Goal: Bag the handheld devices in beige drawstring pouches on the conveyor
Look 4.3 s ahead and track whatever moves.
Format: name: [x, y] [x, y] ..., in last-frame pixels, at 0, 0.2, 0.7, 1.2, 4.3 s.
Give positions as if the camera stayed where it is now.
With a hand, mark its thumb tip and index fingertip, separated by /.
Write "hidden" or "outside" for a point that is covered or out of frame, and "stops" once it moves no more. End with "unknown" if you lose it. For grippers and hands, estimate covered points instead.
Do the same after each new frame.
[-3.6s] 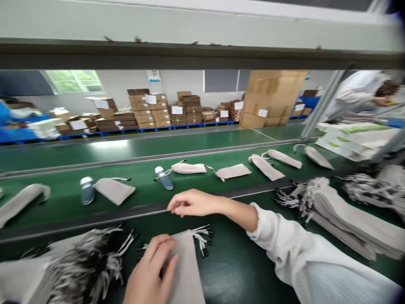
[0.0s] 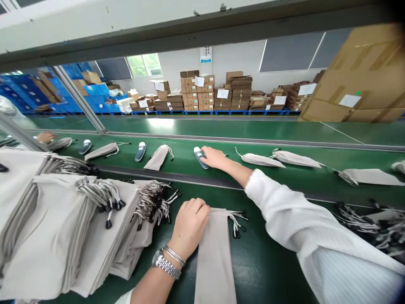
beige drawstring pouch: [244, 174] [247, 166] stops
blue and white handheld device: [201, 157] [199, 155] [221, 169] hidden hidden
beige drawstring pouch: [214, 258] [214, 258] [216, 262] [214, 238] outside
left hand: [205, 212]/[209, 216] [206, 212]/[209, 219] [211, 217]/[207, 223] [199, 202]/[192, 207] [199, 212]/[207, 206]
right hand: [203, 158]/[203, 152] [200, 163]/[202, 156] [217, 177]/[222, 158] [220, 198]/[214, 193] [208, 183]/[203, 181]

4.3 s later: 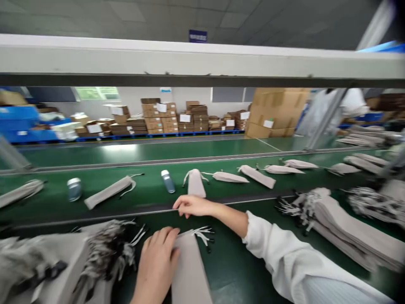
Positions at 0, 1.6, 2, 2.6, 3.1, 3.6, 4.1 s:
beige drawstring pouch: [190, 270] [160, 285] [233, 210] [265, 177] stops
left hand: [171, 246]/[179, 236] [121, 242]/[111, 253] [185, 264]/[185, 246] [186, 265]/[187, 248] [181, 247]/[183, 246] unknown

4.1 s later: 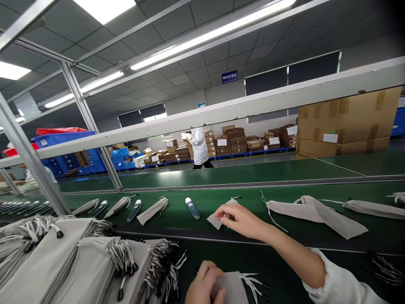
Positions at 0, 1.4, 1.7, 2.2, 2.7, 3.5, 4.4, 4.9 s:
blue and white handheld device: [192, 208] [211, 213] [220, 236] hidden hidden hidden hidden hidden
beige drawstring pouch: [232, 291] [227, 282] [228, 293] outside [249, 224] [256, 214] stops
left hand: [221, 290]/[225, 280] [226, 295]/[220, 294] [230, 300]/[220, 297] [199, 271]/[191, 280] [214, 284]/[218, 277] outside/[227, 290] outside/[228, 293] outside/[227, 293]
right hand: [222, 219]/[216, 220] [208, 214]/[210, 214] [215, 234]/[215, 221] [212, 257]/[208, 253] [254, 183]/[255, 182] [219, 248]/[216, 247] [222, 252]/[217, 254] [223, 251]/[217, 252]

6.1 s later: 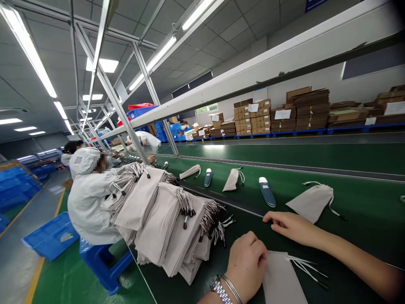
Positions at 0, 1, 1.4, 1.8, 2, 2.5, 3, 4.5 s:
beige drawstring pouch: [282, 280] [282, 281] [261, 268] [302, 231] hidden hidden hidden outside
blue and white handheld device: [208, 177] [208, 177] [208, 177] [208, 177] [208, 177] [208, 177] [208, 177] [293, 201]
beige drawstring pouch: hidden hidden hidden [271, 254] [271, 254] [271, 254] [271, 254] [291, 283]
left hand: [260, 259]/[266, 259] [287, 272]/[272, 268] [257, 242]/[245, 243] [264, 250]/[257, 236] [277, 275]/[283, 261] [288, 299]/[285, 280] [289, 299]/[286, 279] [260, 229]/[262, 235]

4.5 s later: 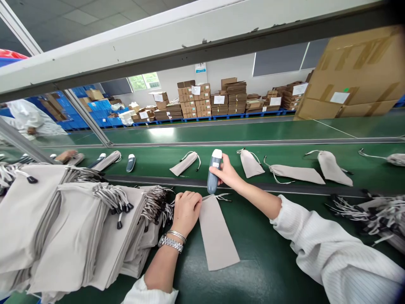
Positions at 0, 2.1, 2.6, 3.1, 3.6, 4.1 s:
beige drawstring pouch: [217, 235] [244, 165] stops
beige drawstring pouch: hidden hidden hidden [215, 267] [219, 271] [213, 254]
bundle of beige drawstring pouches: [383, 215] outside outside [252, 222] [239, 246] [228, 260]
right hand: [210, 169]/[216, 157] [400, 225]/outside outside [241, 199]/[236, 191] [218, 213]/[213, 204] [210, 263]/[210, 208]

